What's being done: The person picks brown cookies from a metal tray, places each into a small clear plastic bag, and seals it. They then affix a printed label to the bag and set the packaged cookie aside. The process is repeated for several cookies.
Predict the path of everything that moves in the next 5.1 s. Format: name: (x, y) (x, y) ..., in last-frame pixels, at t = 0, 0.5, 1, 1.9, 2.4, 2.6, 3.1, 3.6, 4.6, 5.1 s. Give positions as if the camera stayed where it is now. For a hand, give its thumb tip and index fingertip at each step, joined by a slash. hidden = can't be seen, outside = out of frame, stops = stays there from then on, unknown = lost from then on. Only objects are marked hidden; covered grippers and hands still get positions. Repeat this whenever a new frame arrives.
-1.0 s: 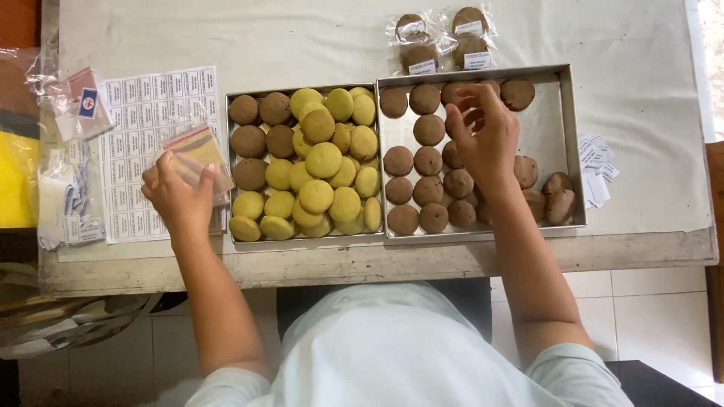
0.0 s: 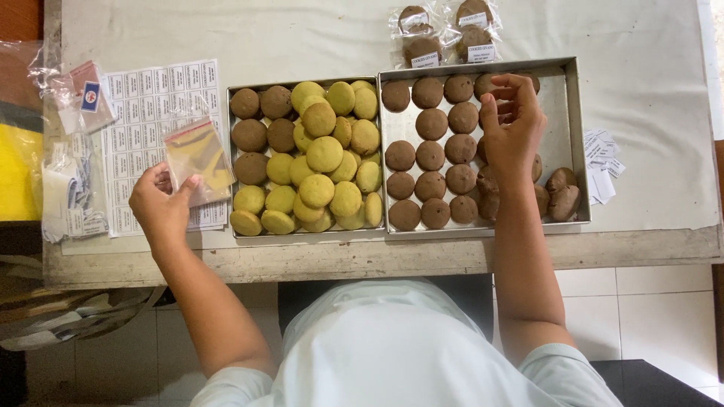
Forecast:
small clear plastic bag: hidden hidden (192, 167) (187, 169) (119, 181) (118, 170) (92, 157) (129, 156) (155, 217) (235, 204)
left hand: (196, 181)/(167, 164) (165, 176)/(165, 165) (199, 177)/(178, 169) (166, 183)/(164, 173) (105, 174)/(102, 182) (121, 168)/(95, 164) (59, 176)/(42, 179) (109, 179)/(110, 179) (115, 197)/(119, 195) (229, 193)/(215, 184)
right hand: (486, 95)/(491, 86) (483, 96)/(487, 87) (486, 96)/(488, 84) (483, 100)/(485, 90) (483, 100)/(485, 90) (482, 100)/(484, 90) (481, 97)/(484, 89) (468, 100)/(468, 89) (347, 160)/(337, 143) (257, 201)/(257, 189)

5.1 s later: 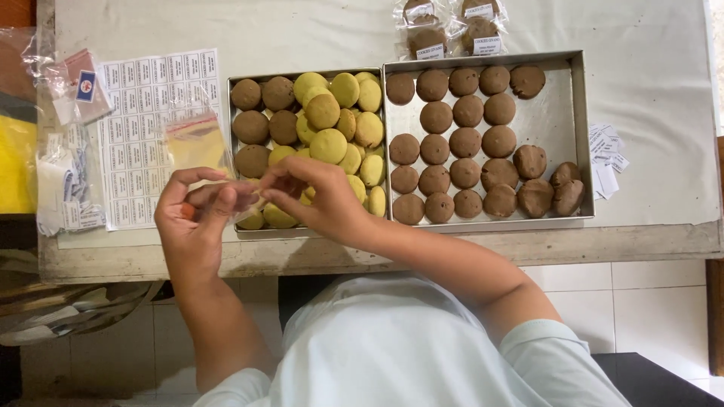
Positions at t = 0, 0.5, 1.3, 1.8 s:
small clear plastic bag: (240, 199) (330, 157) (358, 166) (360, 164)
left hand: (233, 188)/(219, 179) (312, 157)/(311, 160) (333, 161)/(343, 116) (365, 165)/(344, 122)
right hand: (262, 196)/(262, 184) (353, 157)/(348, 155) (390, 162)/(381, 162) (394, 171)/(380, 173)

